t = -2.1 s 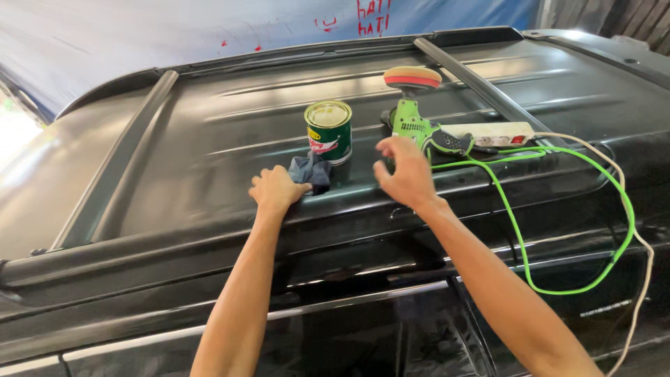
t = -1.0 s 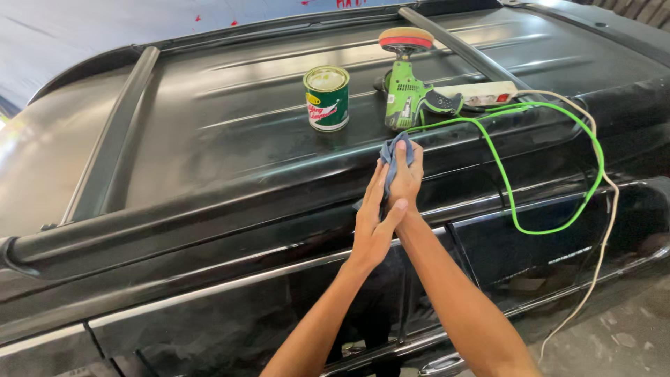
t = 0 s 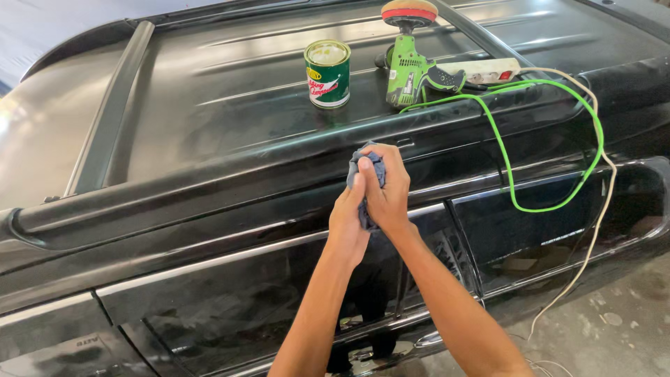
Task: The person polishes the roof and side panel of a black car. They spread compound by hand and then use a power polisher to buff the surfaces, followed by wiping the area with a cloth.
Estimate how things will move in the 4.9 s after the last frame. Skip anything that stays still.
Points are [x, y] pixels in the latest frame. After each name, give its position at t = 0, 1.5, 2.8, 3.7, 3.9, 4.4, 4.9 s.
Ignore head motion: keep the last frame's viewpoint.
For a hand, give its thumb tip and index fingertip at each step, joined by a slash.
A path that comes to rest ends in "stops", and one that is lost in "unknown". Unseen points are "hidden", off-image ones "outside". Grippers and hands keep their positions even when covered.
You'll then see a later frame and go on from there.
blue-grey cloth: [365, 178] [443, 187] [364, 212] [229, 234] [279, 238] [307, 240] [303, 237]
left hand: [353, 179]/[372, 171] [379, 269]/[356, 246] [265, 270]/[241, 261] [230, 268]/[169, 276] [228, 275]/[176, 277] [209, 283]/[169, 285] [216, 283]/[174, 285]
right hand: [363, 159]/[364, 149] [423, 170]/[444, 165] [340, 187]/[353, 186] [200, 246]/[199, 228] [237, 219]/[249, 212] [278, 231]/[284, 227] [262, 232]/[273, 219]

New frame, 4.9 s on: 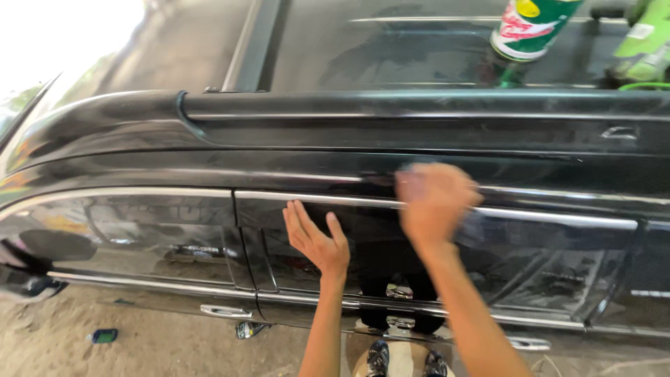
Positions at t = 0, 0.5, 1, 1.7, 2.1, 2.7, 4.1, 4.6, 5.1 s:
blue-grey cloth: [448, 199] [270, 174] [371, 202] [405, 183] [538, 209] outside [662, 250] [660, 242] [530, 208]
left hand: [331, 213]/[294, 201] [373, 233]/[334, 214] [371, 242]/[335, 219] [349, 242]/[300, 223] [356, 238]/[304, 217] [384, 244]/[333, 216] [373, 232]/[322, 208] [385, 239]/[331, 215] [386, 235]/[340, 202]
right hand: [400, 178]/[418, 169] [201, 167]/[206, 152] [336, 209]/[332, 194] [369, 165]/[381, 159] [515, 160]/[538, 159] outside [628, 187]/[647, 195] [644, 199]/[669, 207] [502, 185]/[519, 182]

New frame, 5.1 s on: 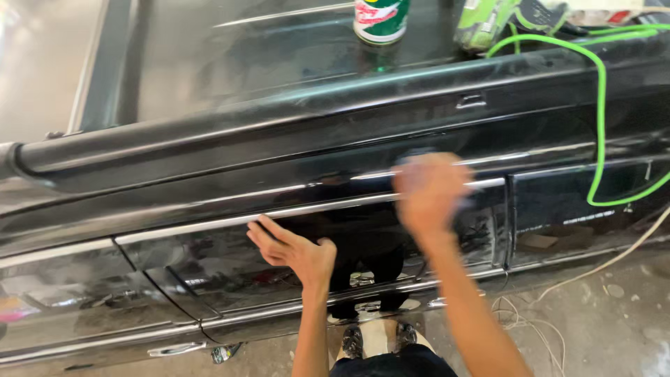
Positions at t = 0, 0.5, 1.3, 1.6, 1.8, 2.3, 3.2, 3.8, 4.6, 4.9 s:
blue-grey cloth: [431, 183] [346, 194] [445, 163] [283, 205] [359, 172] [279, 207] [425, 186] [403, 183] [495, 175] [310, 174]
left hand: [316, 237]/[258, 217] [314, 227]/[258, 212] [273, 220]/[258, 215] [242, 219]/[233, 220] [227, 224]/[216, 224] [212, 233]/[205, 226] [329, 194]/[324, 180] [392, 185]/[391, 167] [342, 215]/[323, 196] [293, 215]/[277, 199]
right hand: [403, 168]/[418, 161] [300, 204]/[308, 187] [419, 155]/[437, 151] [214, 210]/[222, 195] [317, 163]/[336, 155] [227, 226]/[222, 206] [382, 154]/[397, 152] [409, 178]/[419, 162] [478, 134]/[494, 133] [248, 179]/[258, 158]

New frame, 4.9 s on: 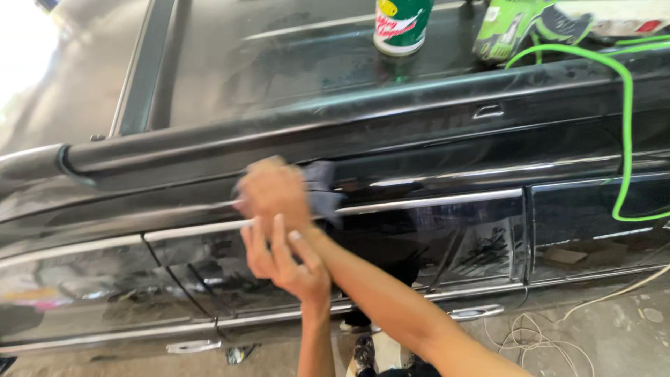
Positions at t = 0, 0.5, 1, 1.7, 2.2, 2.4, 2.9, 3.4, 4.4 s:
blue-grey cloth: [312, 192] [513, 185] [228, 88] [248, 107] [248, 100] [244, 104] [221, 117] [191, 106] [191, 106]
green rubbing compound can: [402, 23] [402, 23] [402, 23] [412, 17] [350, 14] [261, 37] [195, 73] [193, 64] [193, 64]
green power polisher: [510, 26] [510, 26] [510, 26] [510, 26] [510, 26] [510, 26] [510, 26] [510, 26] outside
white power strip with cord: [623, 19] [623, 19] [623, 19] [623, 19] [623, 19] [623, 19] [623, 19] [623, 19] [607, 16]
left hand: [293, 232]/[278, 216] [336, 219]/[319, 200] [209, 84]/[185, 68] [256, 82]/[213, 45] [236, 82]/[222, 62] [229, 104]/[202, 81] [184, 99]/[177, 91] [148, 88]/[118, 71] [540, 29]/[509, 17]
right hand: [252, 195]/[261, 175] [474, 153]/[494, 147] [211, 91]/[211, 47] [381, 21]/outside [329, 20]/outside [242, 46]/outside [178, 87]/[204, 26] [231, 74]/[254, 8] [592, 37]/[603, 8]

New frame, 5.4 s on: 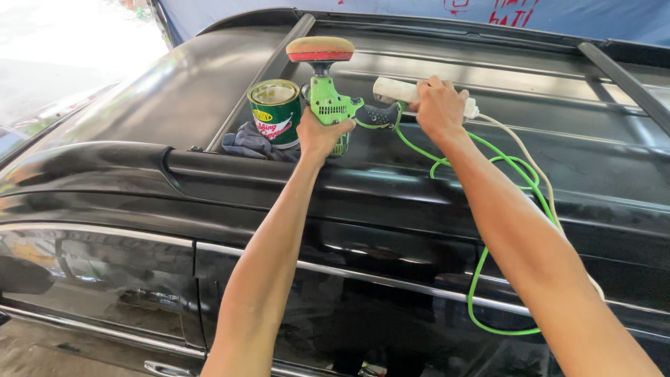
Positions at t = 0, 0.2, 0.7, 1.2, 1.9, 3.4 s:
green power polisher: [327, 103] [321, 105] [315, 103] [308, 114] stops
white power strip with cord: [421, 97] [406, 105] [404, 122] stops
left hand: [353, 124]/[327, 112] [344, 128]/[318, 115] [336, 131]/[298, 104] [488, 208]/[491, 180] [539, 226]/[540, 192] [402, 272]/[391, 233]
right hand: [411, 104]/[421, 91] [401, 113]/[407, 103] [466, 121]/[472, 106] [542, 300]/[553, 289] [626, 224]/[642, 222] [448, 259]/[461, 249]

